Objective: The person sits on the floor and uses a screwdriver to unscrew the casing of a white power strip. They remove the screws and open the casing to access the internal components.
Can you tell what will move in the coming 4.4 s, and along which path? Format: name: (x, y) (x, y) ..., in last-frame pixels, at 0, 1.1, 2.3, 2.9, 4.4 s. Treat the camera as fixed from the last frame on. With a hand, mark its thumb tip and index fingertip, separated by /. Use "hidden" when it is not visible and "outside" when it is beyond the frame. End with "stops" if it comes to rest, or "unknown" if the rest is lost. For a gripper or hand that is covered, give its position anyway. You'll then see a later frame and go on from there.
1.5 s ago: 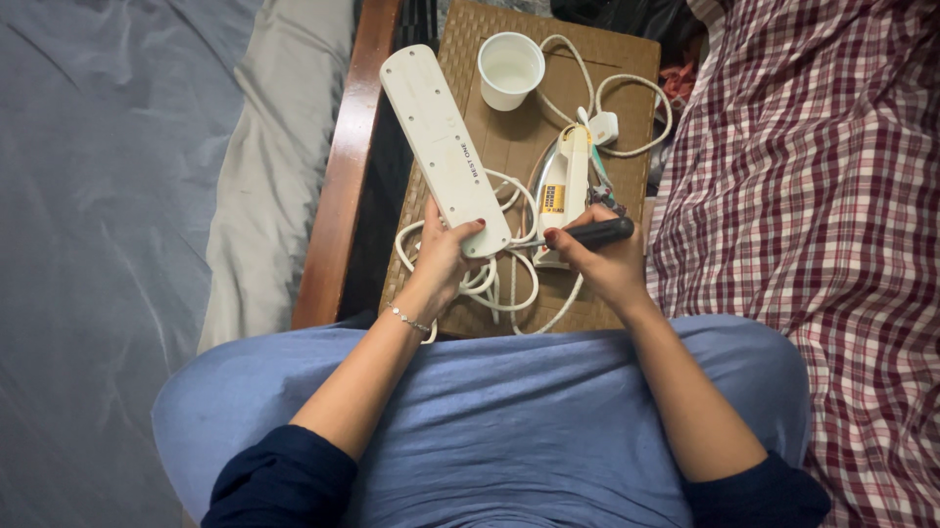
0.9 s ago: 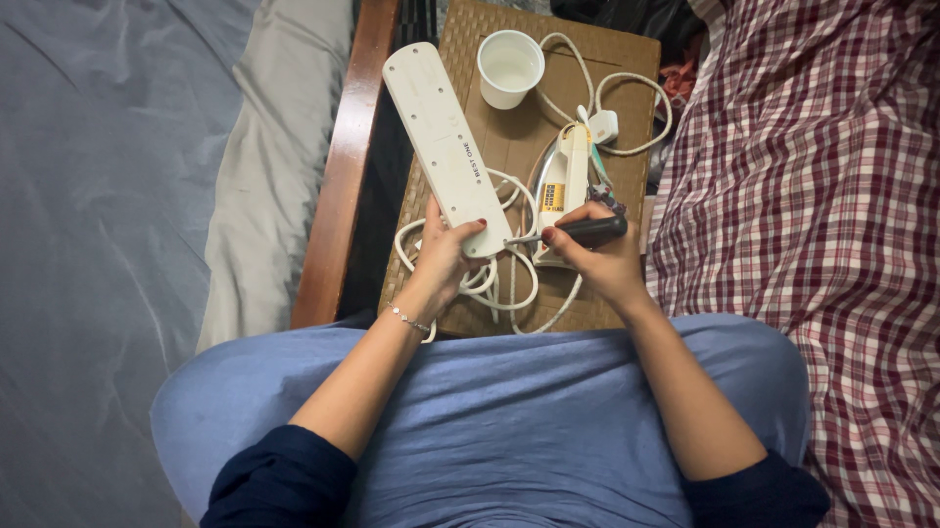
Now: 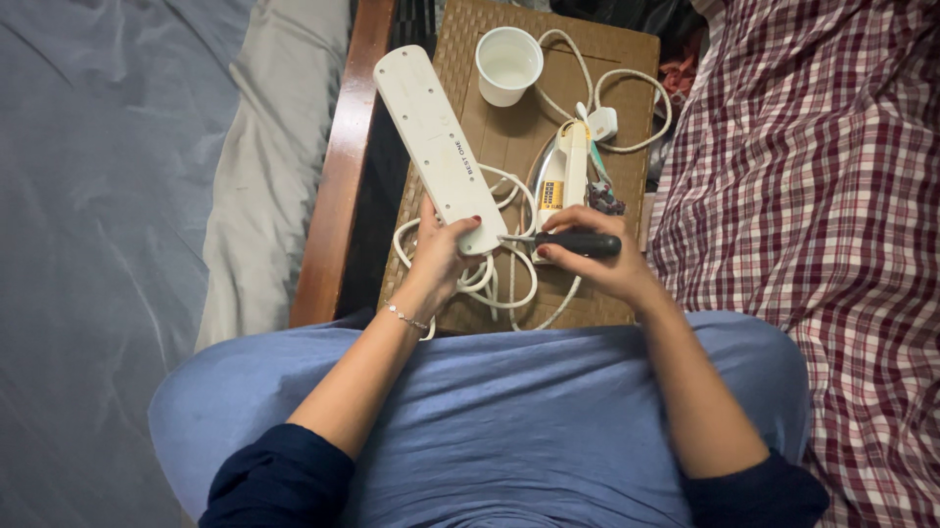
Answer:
black-handled screwdriver: (560, 242) (558, 255) (575, 227) (553, 253) (524, 268)
left hand: (476, 224)/(450, 186) (476, 225)/(450, 185) (475, 224)/(449, 185) (471, 223)/(441, 185) (453, 205)/(442, 182)
right hand: (546, 255)/(549, 236) (551, 269)/(546, 246) (561, 232)/(566, 223) (542, 268)/(538, 248) (500, 269)/(514, 259)

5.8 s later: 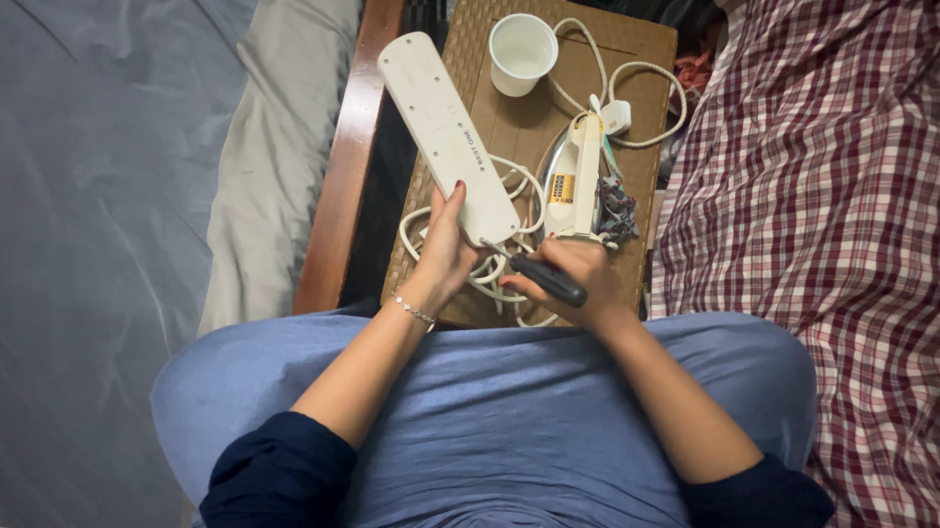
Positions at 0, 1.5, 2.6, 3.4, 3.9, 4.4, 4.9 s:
black-handled screwdriver: (535, 271) (535, 276) (538, 272) (533, 276) (538, 272) (531, 276) (601, 217)
left hand: (459, 186)/(459, 166) (449, 178)/(475, 172) (455, 185)/(481, 182) (454, 188)/(480, 183) (458, 186)/(486, 182) (450, 185)/(480, 181) (488, 228)/(468, 178)
right hand: (507, 283)/(536, 268) (530, 287)/(520, 265) (516, 280)/(535, 263) (517, 282)/(518, 262) (516, 279)/(533, 259) (517, 279)/(523, 261) (590, 224)/(592, 205)

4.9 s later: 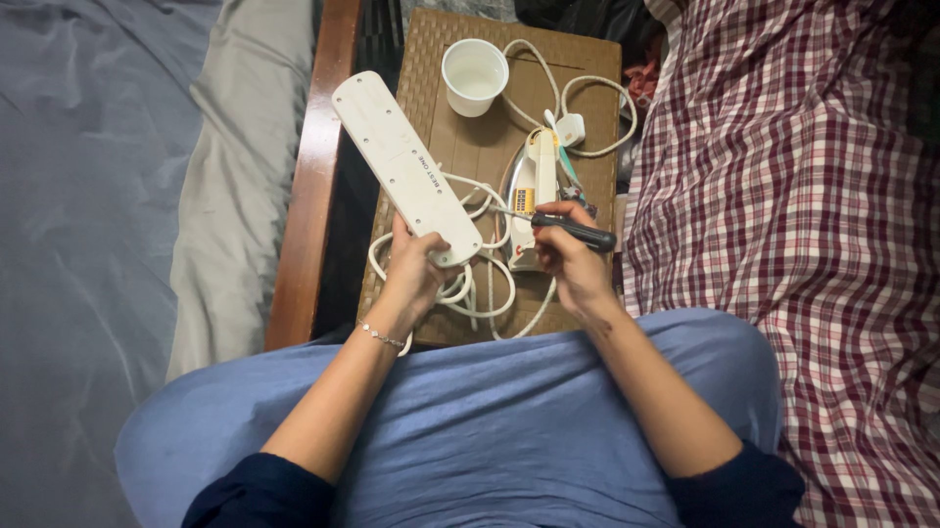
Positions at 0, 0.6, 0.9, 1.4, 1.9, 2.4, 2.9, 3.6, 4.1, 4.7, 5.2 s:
white power strip: (407, 169) (418, 163) (418, 162) (436, 158) (438, 164) (435, 163) (435, 164) (429, 165) (435, 165) stops
black-handled screwdriver: (554, 224) (520, 238) (533, 234) (524, 228) (525, 232) (524, 223) (525, 220) (525, 232) (524, 218) (501, 235) (496, 246)
left hand: (444, 244)/(421, 196) (455, 255)/(431, 198) (453, 259)/(422, 192) (461, 259)/(434, 188) stops
right hand: (543, 232)/(544, 214) (513, 251)/(513, 229) (529, 243)/(533, 225) (521, 238)/(528, 222) (526, 254)/(520, 228) (531, 237)/(536, 215) (544, 237)/(529, 227) (531, 243)/(531, 223) (541, 237)/(531, 218) (518, 249)/(527, 234) (513, 266)/(512, 255)

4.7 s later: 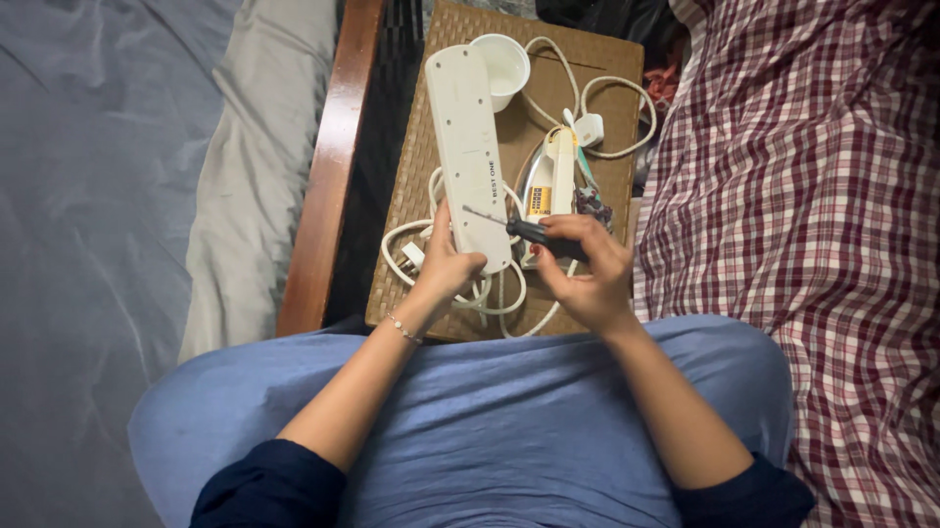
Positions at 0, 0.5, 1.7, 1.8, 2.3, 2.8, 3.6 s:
right hand: (542, 247)/(552, 232) (536, 263)/(536, 252) (535, 269)/(528, 255) (540, 261)/(535, 249) (535, 269)/(532, 253) (535, 271)/(532, 255) (525, 257)/(530, 236)

